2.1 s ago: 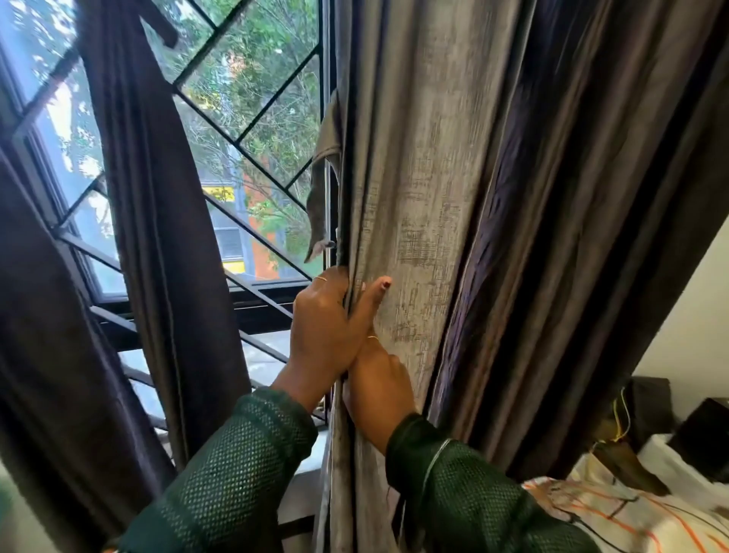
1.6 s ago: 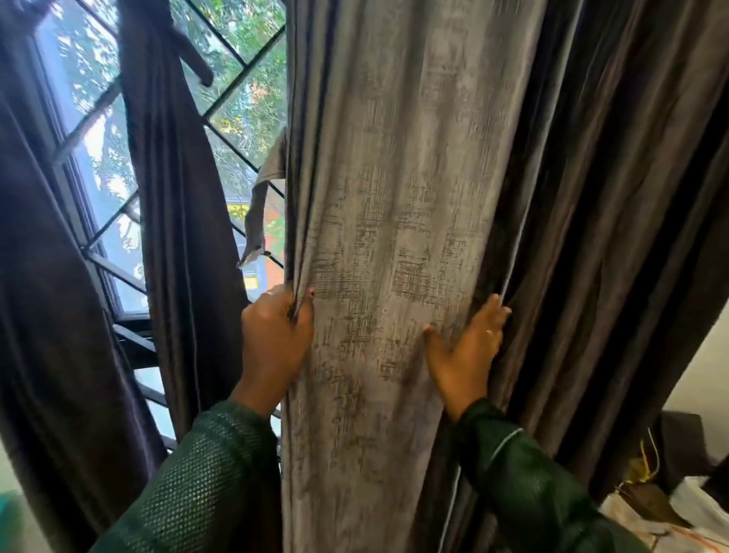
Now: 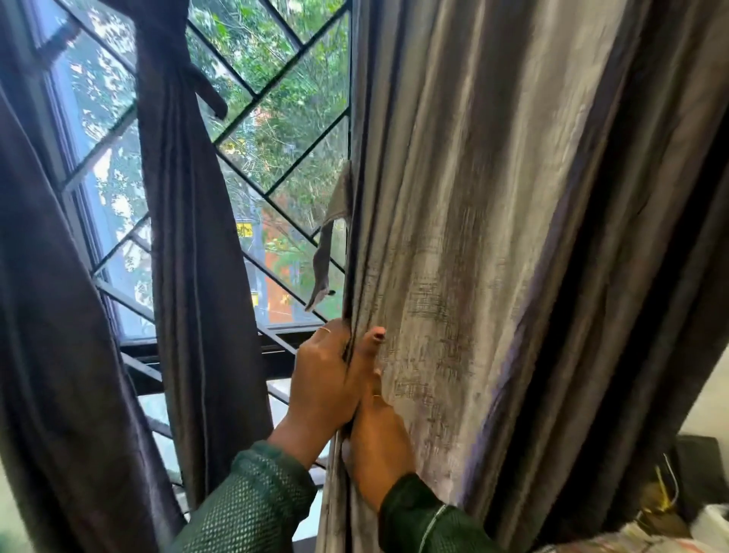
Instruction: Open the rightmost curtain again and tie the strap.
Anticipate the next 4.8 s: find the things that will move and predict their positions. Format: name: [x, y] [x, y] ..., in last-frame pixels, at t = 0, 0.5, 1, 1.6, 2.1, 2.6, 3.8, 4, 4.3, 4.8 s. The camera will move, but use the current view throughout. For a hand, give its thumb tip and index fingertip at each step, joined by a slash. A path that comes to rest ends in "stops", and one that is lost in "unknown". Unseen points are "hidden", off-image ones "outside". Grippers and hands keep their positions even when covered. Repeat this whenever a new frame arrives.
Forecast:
grey textured curtain: [427, 251] [381, 241] [366, 237] [381, 238] [360, 239] [355, 235] [387, 198] [410, 164] [419, 140] [441, 153]
grey fabric tie strap: [326, 237] [326, 237] [326, 237] [326, 237] [326, 237] [326, 237] [326, 237] [297, 179] [286, 197] [370, 185]
left hand: [380, 324]/[361, 342] [279, 314]/[277, 332] [272, 313]/[267, 335] [317, 319]/[299, 349] [308, 321]/[297, 352] [307, 317]/[299, 347] [371, 252]/[351, 236] [387, 198]/[351, 216] [391, 191]/[374, 189] [456, 200]/[412, 170]
right hand: [338, 399]/[356, 362] [412, 314]/[477, 292] [412, 366]/[379, 343] [424, 325]/[387, 325] [386, 310]/[340, 304] [352, 320]/[339, 315] [399, 277]/[385, 245] [418, 250]/[406, 218] [411, 249]/[403, 232] [428, 244]/[420, 224]

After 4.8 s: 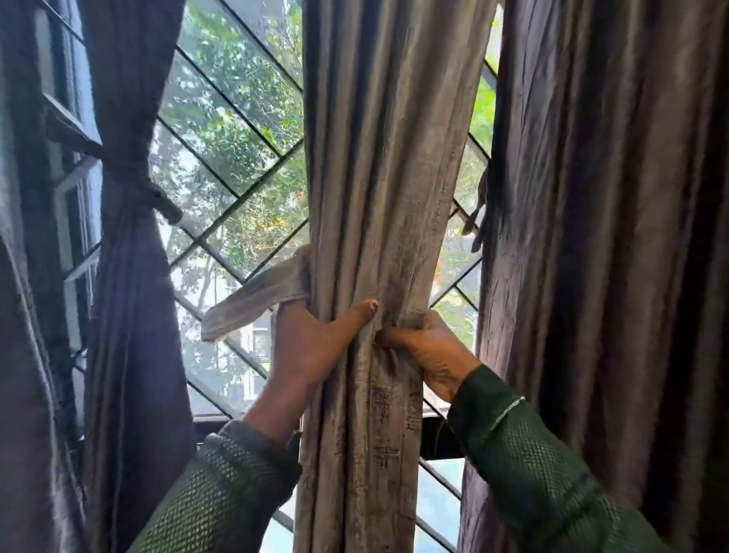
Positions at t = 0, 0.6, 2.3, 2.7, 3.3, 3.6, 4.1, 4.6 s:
grey textured curtain: [374, 251] [354, 265] hidden [317, 239] [192, 159] [54, 35] [85, 110] [137, 142]
grey fabric tie strap: [260, 294] [235, 286] [233, 293] [285, 323] [183, 352] [97, 343] [112, 206] [146, 200]
left hand: [380, 300]/[342, 268] [307, 308]/[311, 282] unknown
right hand: [365, 341]/[367, 317] [378, 369]/[355, 327] [379, 303]/[393, 324] [371, 256]/[377, 252] [201, 197]/[209, 212] [41, 123]/[37, 146] outside/[89, 190] [135, 287]/[93, 290]

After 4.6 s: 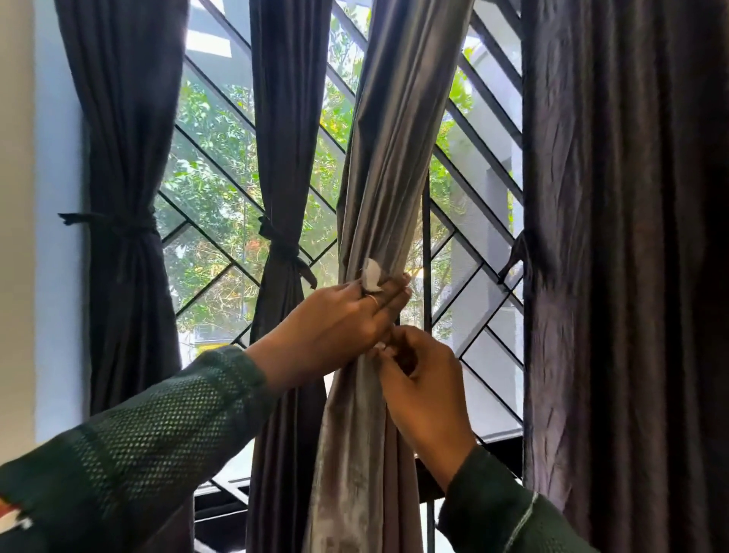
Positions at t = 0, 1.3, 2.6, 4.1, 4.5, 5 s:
grey textured curtain: [376, 239] [476, 294] [504, 252] [456, 255] [456, 277] [450, 298]
grey fabric tie strap: [372, 279] [413, 319] [507, 315] [468, 289] [461, 328] [447, 337]
left hand: [376, 312]/[400, 288] [405, 292]/[400, 284] [493, 315]/[484, 325] [438, 307]/[442, 290] [465, 315]/[452, 330] [430, 326]/[437, 342]
right hand: [372, 346]/[367, 350] [526, 325]/[515, 304] [500, 275]/[502, 283] [461, 287]/[479, 287] [453, 336]/[474, 327] [455, 345]/[459, 330]

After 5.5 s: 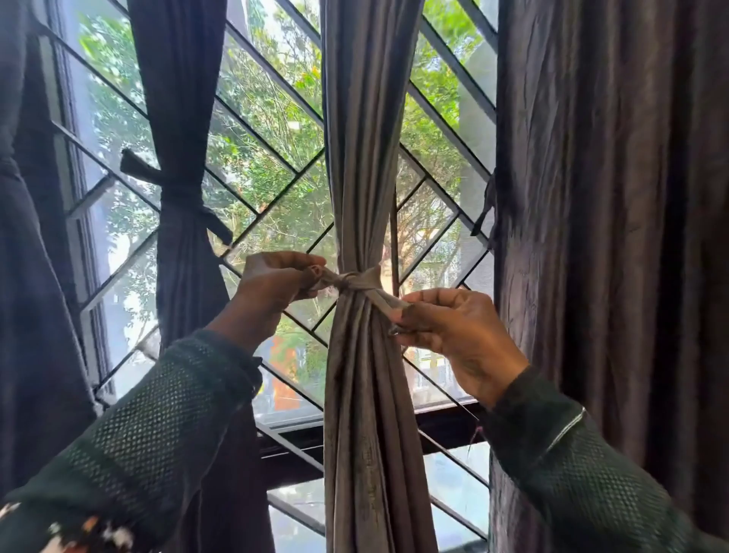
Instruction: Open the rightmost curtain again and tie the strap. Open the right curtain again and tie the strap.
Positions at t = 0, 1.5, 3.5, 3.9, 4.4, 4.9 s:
grey textured curtain: [362, 251] [372, 187] outside outside outside outside
dark brown satin curtain: [575, 262] [575, 262] outside outside outside outside
left hand: [319, 273]/[325, 263] [413, 286]/[397, 257] outside outside outside outside
right hand: [392, 317]/[401, 314] [448, 310]/[443, 306] [463, 1]/[459, 14] [448, 9]/[443, 22] outside [535, 14]/outside

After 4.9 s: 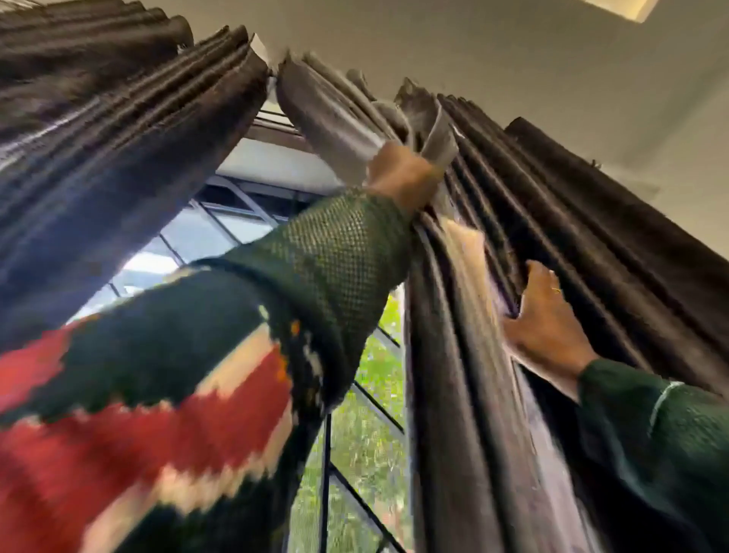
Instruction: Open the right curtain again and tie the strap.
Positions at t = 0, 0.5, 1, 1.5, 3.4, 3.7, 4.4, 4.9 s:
grey textured curtain: [450, 302] [302, 227] [328, 213] [297, 209] hidden [230, 316] [266, 204] [266, 204]
dark brown satin curtain: [547, 257] [535, 265] [583, 261] [582, 255] [351, 206] [351, 206] [533, 291] [560, 311]
left hand: [419, 176]/[410, 176] [324, 258]/[338, 199] [483, 228]/[453, 229] [375, 224]/[375, 203] unknown
right hand: [488, 315]/[526, 264] [504, 327]/[506, 279] [517, 318]/[519, 273] [519, 325]/[522, 242] unknown

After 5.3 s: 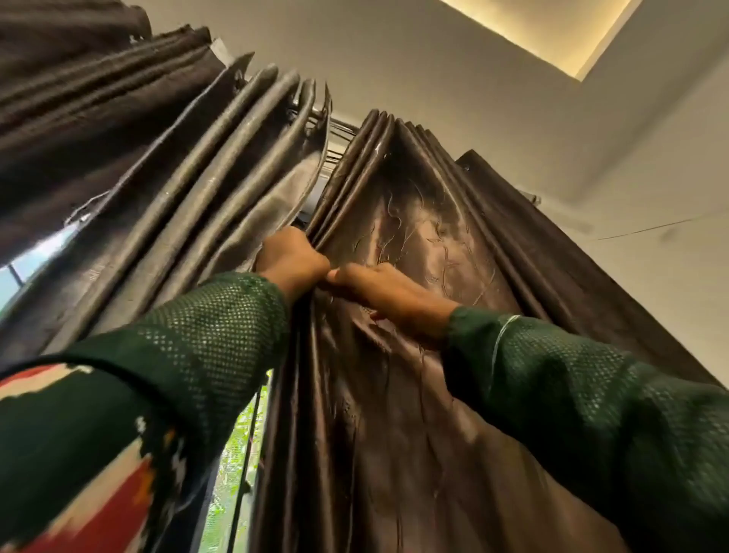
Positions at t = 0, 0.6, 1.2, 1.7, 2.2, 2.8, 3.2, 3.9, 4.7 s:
dark brown satin curtain: [382, 331] [221, 298] [247, 314] [388, 319] [528, 295] [491, 289] [433, 363] outside outside
left hand: [320, 262]/[302, 256] [154, 216]/[151, 212] [285, 232]/[274, 235] [373, 274]/[378, 275] [345, 253]/[335, 254] [392, 211]/[396, 219] [424, 278]/[411, 309] outside outside
right hand: [330, 279]/[323, 294] [315, 259]/[314, 259] [292, 205]/[259, 220] [393, 264]/[395, 269] [522, 233]/[525, 232] [466, 240]/[467, 235] [423, 353]/[399, 315] outside outside

